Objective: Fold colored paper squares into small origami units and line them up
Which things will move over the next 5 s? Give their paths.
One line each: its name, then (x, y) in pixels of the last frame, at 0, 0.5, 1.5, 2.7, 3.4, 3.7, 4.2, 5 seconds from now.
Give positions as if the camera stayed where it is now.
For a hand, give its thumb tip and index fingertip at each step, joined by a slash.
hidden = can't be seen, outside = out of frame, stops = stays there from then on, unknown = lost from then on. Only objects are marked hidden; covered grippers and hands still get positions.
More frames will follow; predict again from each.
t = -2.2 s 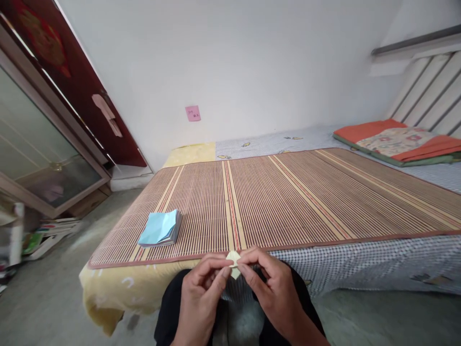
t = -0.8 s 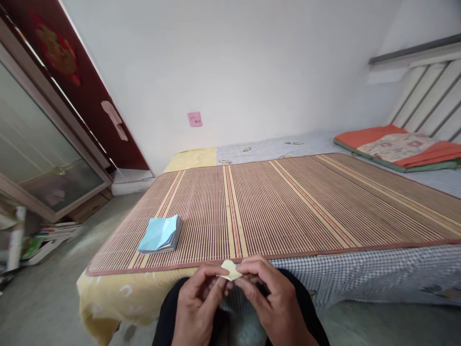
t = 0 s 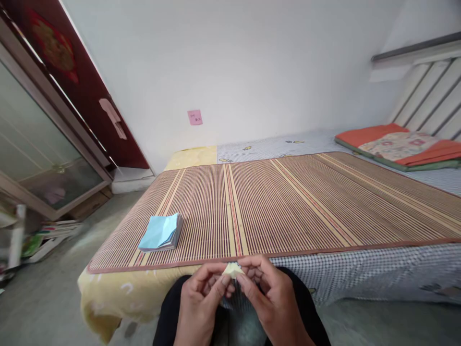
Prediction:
yellow origami unit: (233, 270) (234, 274) (228, 291) (229, 280) (230, 273) (228, 269) (228, 273) (232, 274)
left hand: (230, 275)/(229, 271) (235, 273)/(233, 282) (232, 270)/(226, 270) (219, 276)/(220, 281) (226, 270)/(228, 263) (234, 275)/(234, 264) (228, 270)/(234, 270) (231, 268)/(238, 267)
right hand: (239, 275)/(239, 270) (238, 271)/(238, 283) (236, 290)/(229, 283) (249, 284)/(244, 289) (249, 282)/(243, 282) (240, 278)/(231, 278) (243, 273)/(234, 275) (242, 275)/(234, 272)

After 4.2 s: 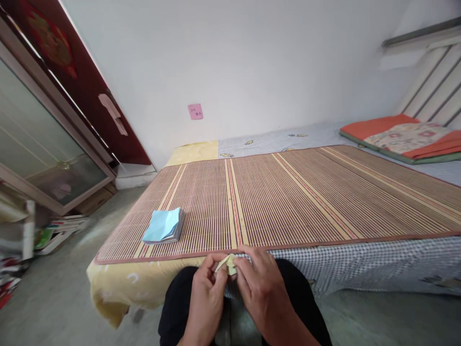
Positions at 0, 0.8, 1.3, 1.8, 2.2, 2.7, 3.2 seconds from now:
yellow origami unit: (228, 264) (232, 265) (235, 262) (226, 276) (227, 282) (226, 281) (228, 277)
left hand: (228, 261)/(234, 261) (231, 259)/(238, 258) (233, 262)/(241, 259) (219, 258)/(227, 257) (222, 260)/(231, 261) (226, 261)/(236, 260) (220, 256)/(233, 254)
right hand: (243, 264)/(234, 266) (242, 266)/(234, 263) (240, 263)/(234, 271) (239, 276)/(227, 270) (236, 280)/(225, 278) (230, 273)/(226, 275) (242, 275)/(230, 268)

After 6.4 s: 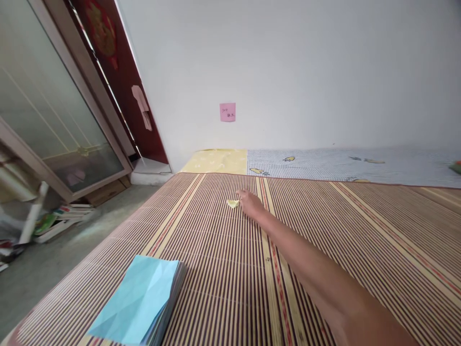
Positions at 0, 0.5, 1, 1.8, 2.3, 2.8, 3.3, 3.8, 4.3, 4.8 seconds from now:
light blue paper square: (138, 298) (138, 298) (138, 298) (140, 297) (239, 301) (282, 269) (276, 280) (277, 265) (267, 245) (277, 285)

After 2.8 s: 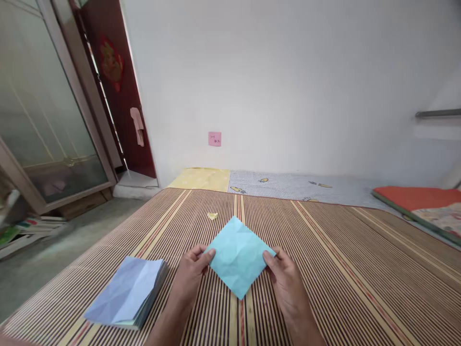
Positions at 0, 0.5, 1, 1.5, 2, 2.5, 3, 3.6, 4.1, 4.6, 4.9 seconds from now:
light blue paper square: (238, 257) (234, 264) (236, 255) (230, 241) (233, 266) (215, 254) (239, 275) (247, 279) (227, 253) (230, 262) (243, 286)
left hand: (216, 249)/(213, 259) (206, 245)/(206, 262) (205, 260)/(210, 243) (217, 254)/(224, 248) (207, 256)/(208, 259) (222, 261)/(221, 261) (241, 273)/(240, 289) (232, 265)/(231, 270) (218, 252)/(214, 252) (209, 249)/(206, 253) (219, 256)/(217, 265)
right hand: (264, 252)/(265, 258) (253, 257)/(257, 270) (255, 252)/(254, 261) (246, 254)/(246, 255) (263, 255)/(260, 257) (243, 265)/(242, 275) (249, 259)/(250, 266) (257, 257)/(260, 266) (250, 269)/(251, 275) (269, 272)/(268, 278) (257, 262)/(248, 257)

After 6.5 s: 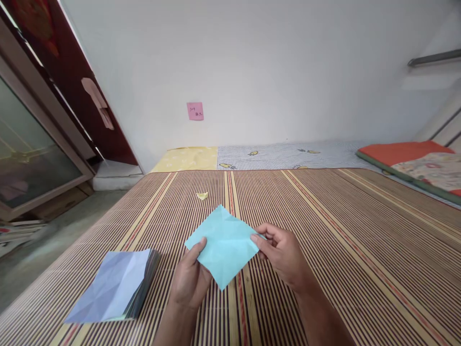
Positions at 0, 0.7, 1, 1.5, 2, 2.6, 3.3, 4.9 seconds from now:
light blue paper square: (223, 245) (212, 240) (216, 240) (221, 235) (227, 241) (236, 249) (237, 251) (225, 271)
left hand: (205, 237)/(210, 227) (215, 238)/(208, 258) (210, 236)/(203, 256) (214, 237)/(210, 243) (221, 241)/(218, 255) (202, 233)/(205, 243) (225, 242)/(228, 251) unknown
right hand: (251, 235)/(251, 240) (236, 248)/(239, 264) (233, 250)/(241, 262) (233, 248)/(237, 259) (243, 241)/(243, 248) (247, 243)/(257, 254) (249, 238)/(248, 241) (250, 235)/(253, 249)

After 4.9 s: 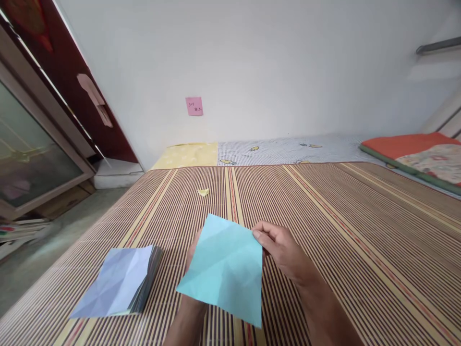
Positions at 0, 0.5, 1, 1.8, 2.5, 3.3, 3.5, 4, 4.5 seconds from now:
light blue paper square: (227, 266) (233, 261) (223, 237) (221, 238) (222, 231) (242, 253) (235, 245) (231, 242) (230, 241)
right hand: (251, 230)/(255, 244) (252, 233)/(254, 241) (246, 234)/(249, 247) (245, 247)/(227, 230) (239, 234)/(241, 221) (240, 247)/(241, 254) (249, 230)/(241, 220) (244, 240)/(246, 247) (244, 236)/(240, 230)

